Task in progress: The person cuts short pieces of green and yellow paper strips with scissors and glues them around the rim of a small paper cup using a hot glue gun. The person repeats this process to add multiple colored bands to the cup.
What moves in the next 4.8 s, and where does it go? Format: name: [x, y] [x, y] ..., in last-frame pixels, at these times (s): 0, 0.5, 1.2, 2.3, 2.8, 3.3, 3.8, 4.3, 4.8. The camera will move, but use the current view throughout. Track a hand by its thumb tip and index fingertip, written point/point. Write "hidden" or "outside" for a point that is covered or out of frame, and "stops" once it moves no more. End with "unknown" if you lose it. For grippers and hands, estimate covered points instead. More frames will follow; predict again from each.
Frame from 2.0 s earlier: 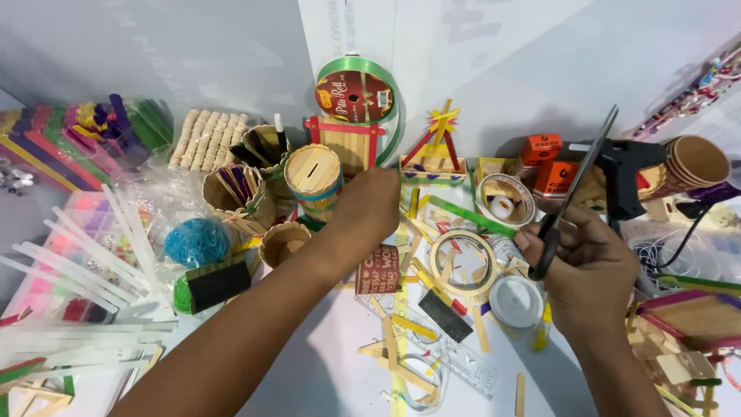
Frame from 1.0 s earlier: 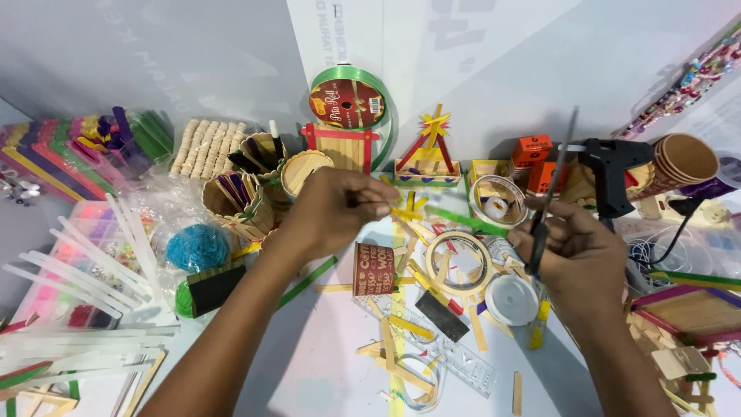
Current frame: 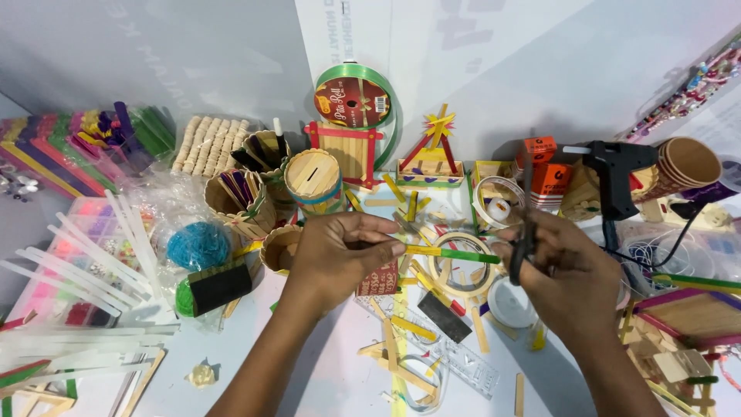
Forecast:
black-handled scissors: [524, 220] [451, 265] [475, 272] [487, 271] [485, 264] [481, 260] [474, 261] [473, 266] [443, 298]
short yellow strip: [421, 250] [428, 259] [439, 272] [441, 269] [445, 271] [440, 275] [436, 274] [434, 272] [443, 280]
green strip: [469, 256] [473, 272] [479, 297] hidden hidden hidden hidden hidden hidden
left hand: [402, 248]/[397, 232] [430, 263]/[429, 248] [444, 283]/[440, 256] [447, 283]/[437, 255] [451, 286]/[441, 258] [443, 281]/[437, 262] [438, 275]/[432, 258] [441, 281]/[427, 246] [436, 286]/[442, 291]
right hand: [499, 249]/[521, 214] [477, 289]/[466, 255] [456, 288]/[474, 260] [456, 289]/[475, 257] [449, 298]/[461, 261] [447, 298]/[457, 258] [443, 304]/[454, 258] [446, 299]/[459, 258] [464, 306]/[455, 269]

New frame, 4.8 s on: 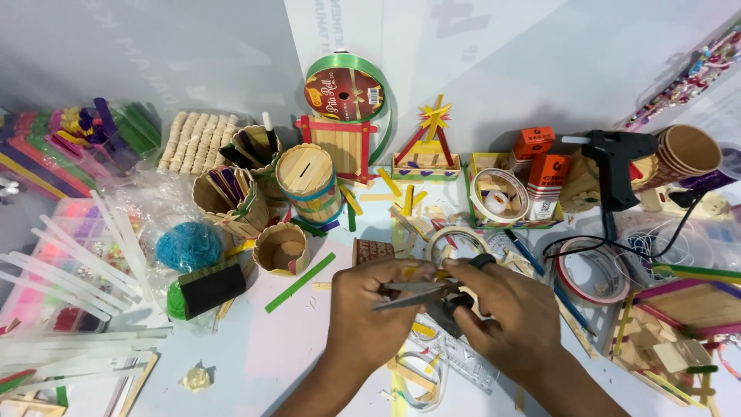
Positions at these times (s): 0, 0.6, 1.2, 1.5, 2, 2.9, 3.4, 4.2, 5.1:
black-handled scissors: [440, 293] [449, 283] [435, 286] [436, 284] [434, 283] [480, 270] [484, 248] [489, 251] [509, 238]
short yellow strip: [440, 275] [345, 224] [402, 247] [404, 248] [402, 247] [417, 270] [429, 266] [426, 260] [454, 247]
green strip: hidden [406, 205] [463, 238] [463, 239] [462, 236] hidden hidden [421, 259] hidden
left hand: [433, 282]/[439, 287] [338, 223]/[356, 234] [395, 245]/[408, 264] [397, 245]/[408, 267] [395, 244]/[407, 259] [428, 267]/[433, 279] [438, 276]/[441, 264] [434, 272]/[433, 256] [437, 288]/[431, 248]
right hand: [462, 300]/[452, 263] [423, 306]/[423, 278] [415, 316]/[414, 290] [415, 314]/[414, 290] [414, 313]/[411, 284] [439, 293]/[461, 250] [454, 280]/[456, 249] [450, 282]/[462, 246] [471, 269]/[493, 250]

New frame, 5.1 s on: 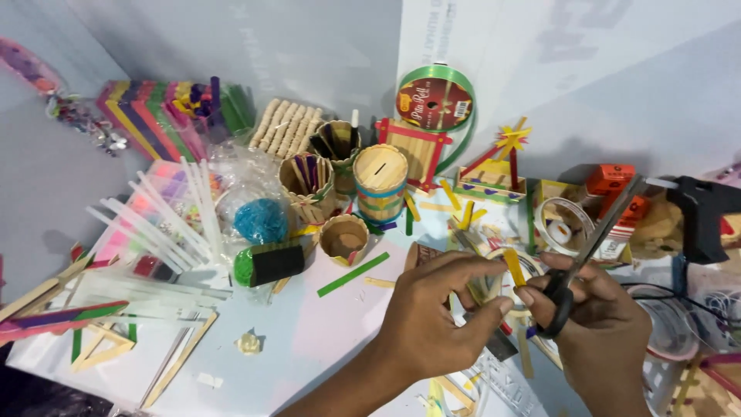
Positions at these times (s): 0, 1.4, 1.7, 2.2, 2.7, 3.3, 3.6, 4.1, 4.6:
black-handled scissors: [575, 269] [565, 262] stops
bunch of green strips: hidden hidden hidden hidden hidden [218, 106] [216, 104] [187, 72] [264, 120]
left hand: [508, 302]/[505, 262] [142, 72]/[176, 72] [236, 86]/[229, 80] [190, 110]/[214, 94] [184, 114]/[191, 129] [211, 128]/[211, 105] [195, 113]/[209, 106] [142, 34]/[141, 28] [263, 104]/[275, 93]
right hand: [529, 293]/[556, 278] [523, 287]/[543, 279] [522, 287]/[541, 274] [522, 288]/[542, 275] [524, 292]/[546, 283] [524, 292]/[540, 275] [522, 289]/[536, 264] [525, 288]/[540, 269] [525, 289]/[541, 258]

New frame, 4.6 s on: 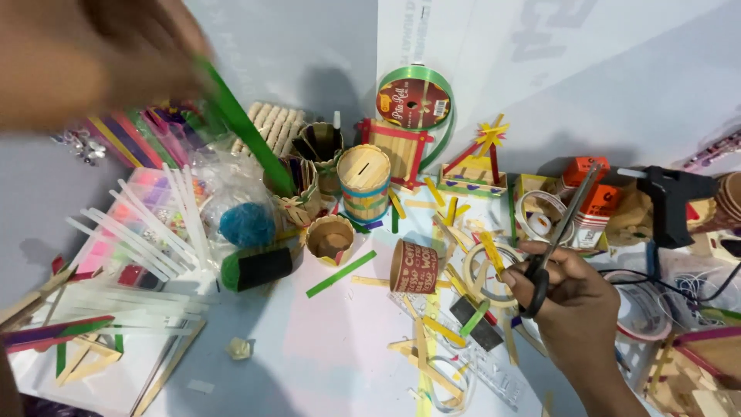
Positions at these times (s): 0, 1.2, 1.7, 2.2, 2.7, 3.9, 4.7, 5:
black-handled scissors: [546, 255] [545, 255] [507, 287] [519, 281] [486, 279] [513, 276] stops
short yellow strip: [492, 251] [488, 252] [463, 288] [468, 282] [470, 283] [470, 294] [470, 299] [472, 302]
green strip: hidden [323, 336] [456, 297] hidden hidden [481, 323] [481, 324] [480, 333]
bunch of green strips: [245, 127] [380, 378] stops
left hand: [244, 111]/[256, 100] [333, 288]/[347, 279] [443, 261]/[438, 246] [463, 259]/[454, 240] [463, 265]/[459, 248] [470, 280]/[471, 259] [469, 294]/[473, 276] [472, 301]/[474, 268]
right hand: [508, 280]/[522, 249] [503, 279]/[517, 248] [477, 318]/[481, 280] [488, 293]/[501, 259] [507, 306]/[503, 267] [480, 305]/[481, 272] [482, 311]/[483, 277] [480, 322]/[478, 283]

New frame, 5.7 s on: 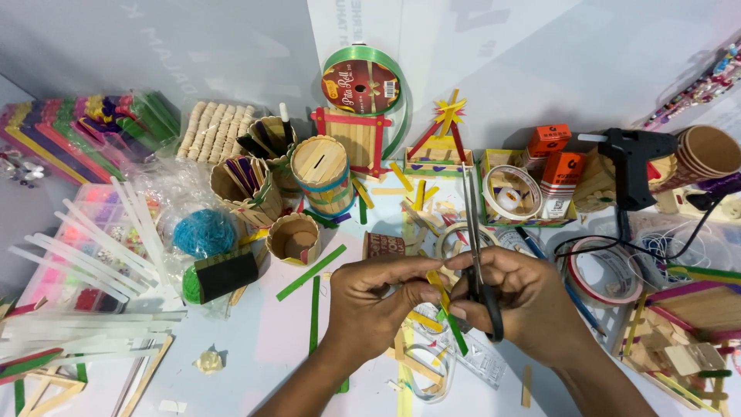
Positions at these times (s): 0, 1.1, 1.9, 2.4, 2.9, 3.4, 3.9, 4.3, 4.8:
black-handled scissors: [478, 264] [476, 270] [472, 270] [479, 263] [475, 269] [517, 237] [509, 254] [518, 256] [500, 259]
short yellow strip: [439, 290] [431, 272] hidden hidden hidden [430, 300] [460, 302] [458, 282] [424, 263]
green strip: [453, 324] [426, 269] [431, 272] [446, 299] [441, 288] [442, 254] [474, 248] [484, 245] [446, 228]
left hand: [437, 286]/[438, 264] [436, 280]/[427, 258] [433, 272]/[420, 247] [429, 274]/[438, 255] [443, 281]/[436, 294] [429, 287]/[437, 292] [458, 312]/[463, 303] [462, 297]/[464, 288] [425, 275]/[429, 269]
right hand: [451, 308]/[446, 268] [450, 297]/[453, 251] [447, 294]/[452, 252] [452, 302]/[447, 265] [454, 299]/[450, 262] [474, 266]/[481, 239] [470, 279]/[481, 251] [467, 279]/[494, 252] [484, 292]/[474, 262]

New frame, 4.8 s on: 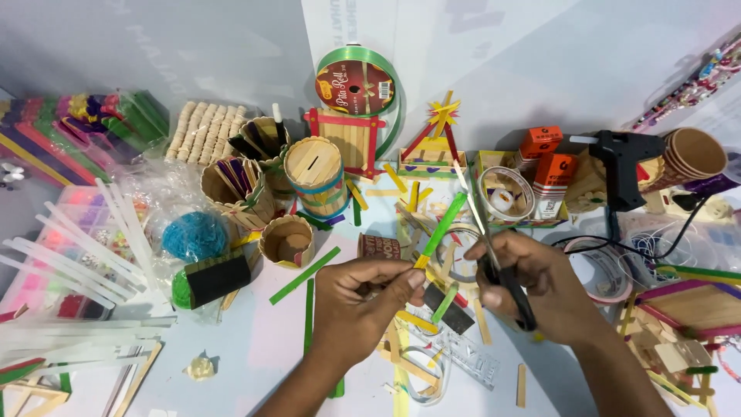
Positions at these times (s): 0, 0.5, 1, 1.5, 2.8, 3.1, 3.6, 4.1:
black-handled scissors: [494, 261] [472, 300] [470, 302] [461, 303] [475, 319] [503, 295] [505, 290] [490, 299]
short yellow strip: [419, 265] [432, 275] [432, 278] [425, 276] [441, 292] [453, 306] [449, 315] [440, 288]
green strip: [441, 229] [458, 243] [461, 247] [454, 247] [447, 286] hidden hidden hidden
left hand: [420, 278]/[425, 271] [433, 287]/[433, 290] [431, 290]/[432, 290] [424, 288]/[424, 287] [440, 302]/[440, 308] [448, 316]/[452, 310] [452, 327]/[462, 309] [431, 297]/[440, 277]
right hand: [479, 294]/[469, 264] [465, 328]/[449, 300] [464, 333]/[448, 306] [451, 335]/[439, 311] [458, 350]/[451, 322] [471, 315]/[484, 306] [468, 311]/[472, 274] [474, 313]/[493, 283]

